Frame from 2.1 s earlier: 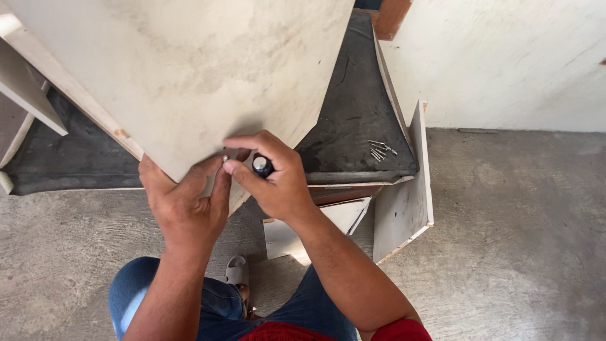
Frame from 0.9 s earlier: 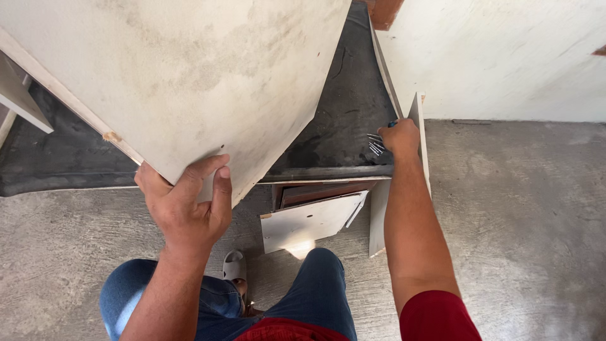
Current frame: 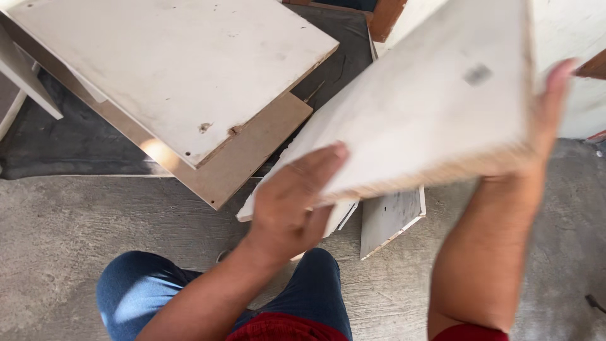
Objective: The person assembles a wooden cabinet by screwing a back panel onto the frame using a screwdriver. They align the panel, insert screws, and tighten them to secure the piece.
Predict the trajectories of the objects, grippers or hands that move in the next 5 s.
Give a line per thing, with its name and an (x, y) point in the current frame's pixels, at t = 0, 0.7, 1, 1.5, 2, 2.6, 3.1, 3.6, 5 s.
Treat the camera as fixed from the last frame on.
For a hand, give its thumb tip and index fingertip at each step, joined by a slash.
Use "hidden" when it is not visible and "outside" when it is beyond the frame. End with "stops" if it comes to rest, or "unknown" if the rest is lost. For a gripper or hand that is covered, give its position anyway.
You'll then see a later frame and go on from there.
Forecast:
blue-handled screwdriver: hidden hidden hidden (582, 288) (438, 258) (415, 254) (398, 263) (369, 241) hidden
stained white wooden panel: (417, 118) (429, 198) (523, 201) (533, 261) (414, 260) (388, 258) (345, 261) stops
left hand: (334, 182)/(343, 155) (421, 279)/(455, 269) (448, 301)/(490, 255) (326, 251)/(334, 218) (305, 253)/(309, 221) (298, 250)/(301, 218) (279, 248)/(281, 219) (137, 187)/(147, 194) (204, 200)/(211, 209)
right hand: (596, 46)/(498, 25) (553, 228)/(534, 204) (579, 273)/(573, 259) (563, 280)/(559, 282) (428, 251)/(442, 250) (402, 249)/(410, 248) (387, 254)/(394, 249) (358, 230)/(360, 224) (312, 91)/(320, 87)

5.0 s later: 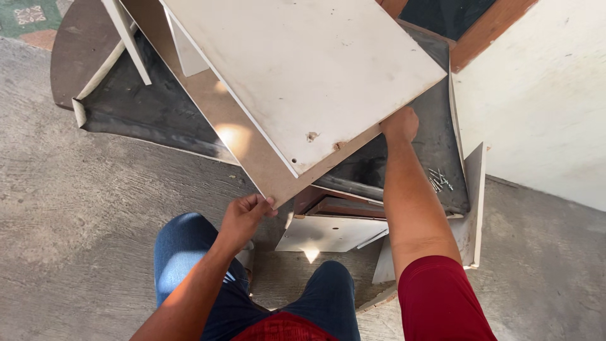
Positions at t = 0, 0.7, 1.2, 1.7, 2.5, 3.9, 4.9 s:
blue-handled screwdriver: hidden hidden (427, 129) (327, 221) (312, 235) (305, 239) (336, 231)
white wooden cabinet: (284, 66) (289, 57) (270, 55) (280, 54) (280, 54) (285, 37) (313, 34)
rusty brown screwdriver: hidden (394, 128) (410, 142) (315, 243) (299, 257) (303, 225) (350, 214)
left hand: (270, 200)/(274, 210) (269, 200)/(271, 213) (267, 205)/(271, 213) (247, 201)/(253, 200) (196, 176)/(199, 170) (209, 47)/(204, 55) (186, 88)/(188, 76)
right hand: (386, 113)/(395, 111) (401, 98)/(411, 98) (415, 123)/(408, 120) (308, 210)/(304, 216) (294, 225)/(290, 226) (313, 198)/(307, 208) (367, 196)/(355, 196)

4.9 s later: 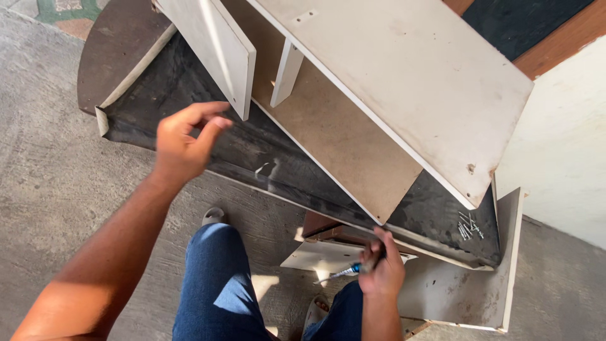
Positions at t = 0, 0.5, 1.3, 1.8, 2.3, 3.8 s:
blue-handled screwdriver: (354, 270) (394, 282) (451, 232) hidden hidden (376, 134)
white wooden cabinet: (360, 71) (360, 71) (320, 32) (315, 4) outside (324, 61)
rusty brown screwdriver: (373, 258) (414, 277) hidden hidden (542, 93) (365, 160)
left hand: (223, 118)/(226, 105) outside outside outside outside (268, 93)/(267, 36)
right hand: (391, 237)/(378, 235) (443, 255)/(424, 251) (463, 177)/(443, 195) (484, 144)/(472, 164) (507, 87)/(505, 108) (360, 135)/(380, 118)

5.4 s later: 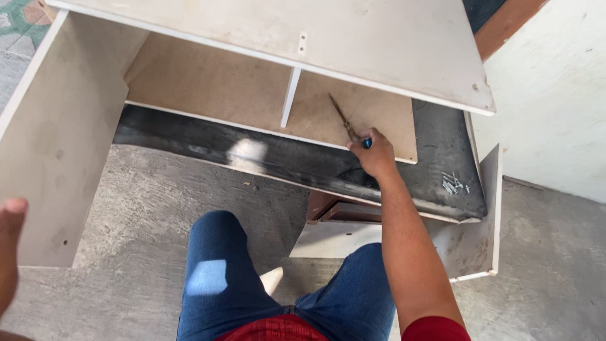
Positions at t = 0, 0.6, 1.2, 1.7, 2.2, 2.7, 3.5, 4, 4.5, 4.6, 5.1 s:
blue-handled screwdriver: (366, 143) (363, 141) (368, 140) (357, 183) (380, 138) (398, 123) (455, 127) (485, 109) (499, 113) (495, 103) (431, 162)
white wooden cabinet: (275, 47) (276, 39) (272, 38) (269, 40) (261, 31) (273, 24) (289, 47) (293, 56) (329, 60) (326, 56) (288, 61)
rusty brown screwdriver: (346, 123) (344, 121) (349, 121) (403, 145) (450, 91) (467, 75) (525, 76) (548, 42) (514, 82) (508, 90) (479, 124)
left hand: (72, 219)/(33, 182) (258, 146)/(246, 86) (249, 129)/(245, 80) (75, 74)/(49, 52) (68, 32)/(73, 27) (72, 0)/outside (105, 26)/(111, 16) (142, 55)/(141, 40) (165, 84)/(113, 35) (165, 86)/(112, 35) (170, 89)/(159, 76)
right hand: (348, 144)/(361, 137) (348, 141)/(359, 134) (354, 140)/(359, 138) (384, 152)/(375, 155) (420, 91)/(408, 106) (435, 74)/(425, 85) (491, 81)/(488, 92) (507, 62)/(510, 77) (498, 78)/(499, 87) (498, 84)/(499, 92) (461, 122)/(452, 129)

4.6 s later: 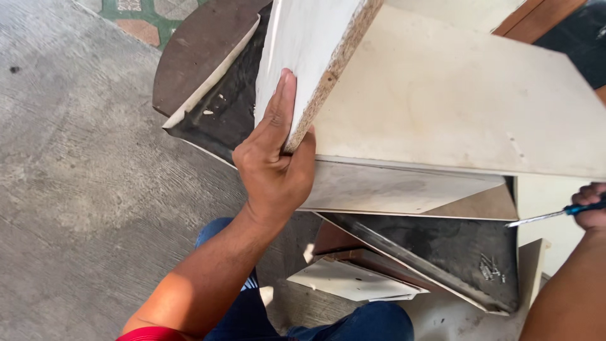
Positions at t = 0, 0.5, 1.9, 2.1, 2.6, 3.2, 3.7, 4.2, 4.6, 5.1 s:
blue-handled screwdriver: (571, 210) (487, 248) (459, 238) (444, 252) (379, 257) (389, 235) (327, 267) (315, 280) (303, 268) (248, 261)
white wooden cabinet: (417, 118) (404, 129) (430, 129) (422, 129) (410, 121) (372, 121) (378, 132) (376, 122) (377, 112) (348, 119)
rusty brown screwdriver: (595, 205) (552, 229) (523, 219) (506, 232) (427, 218) (404, 206) (378, 241) (355, 252) (339, 245) (279, 242)
left hand: (299, 131)/(285, 84) (294, 128)/(292, 117) (382, 182)/(360, 126) (319, 174)/(298, 126) (286, 204)/(297, 204) (298, 191)/(307, 194) (284, 196)/(299, 205) (284, 201)/(298, 216) (287, 204)/(299, 219) (289, 196)/(293, 210)
right hand: (579, 192)/(578, 201) (532, 220)/(520, 223) (500, 218)/(492, 215) (486, 230)/(477, 230) (399, 230)/(397, 235) (374, 217)/(373, 224) (345, 239)/(343, 243) (318, 254)/(315, 260) (303, 245)/(299, 251) (247, 243)/(237, 241)

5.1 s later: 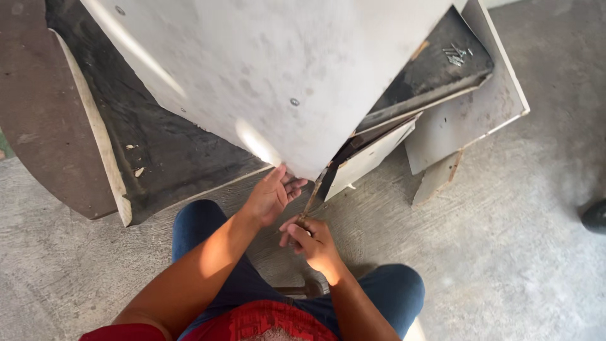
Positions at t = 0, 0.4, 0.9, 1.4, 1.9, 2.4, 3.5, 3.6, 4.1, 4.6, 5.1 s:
blue-handled screwdriver: (307, 234) (289, 234) (291, 222) (282, 237) (258, 235) (232, 241) (274, 209) (276, 207) (251, 230) (252, 227) (254, 222)
white wooden cabinet: (275, 62) (309, 53) (310, 45) (283, 71) (249, 65) stops
rusty brown screwdriver: (311, 201) (283, 207) (287, 201) (281, 211) (262, 201) (192, 184) (143, 140) (149, 147) stops
left hand: (281, 165)/(294, 171) (284, 166)/(299, 171) (292, 159)/(303, 164) (280, 155)/(297, 159) (246, 195)/(265, 197) (176, 184)/(190, 184) (137, 133)/(114, 112) (142, 133)/(113, 111) (248, 272)/(243, 231) (243, 270)/(242, 259) (236, 253)/(240, 260)
right hand: (293, 226)/(284, 231) (273, 228)/(270, 234) (274, 220)/(271, 224) (264, 234)/(263, 236) (238, 230)/(242, 233) (208, 241)/(213, 241) (263, 194)/(269, 192) (278, 195)/(277, 195) (251, 286)/(245, 247) (234, 308)/(236, 245) (261, 232)/(262, 214)

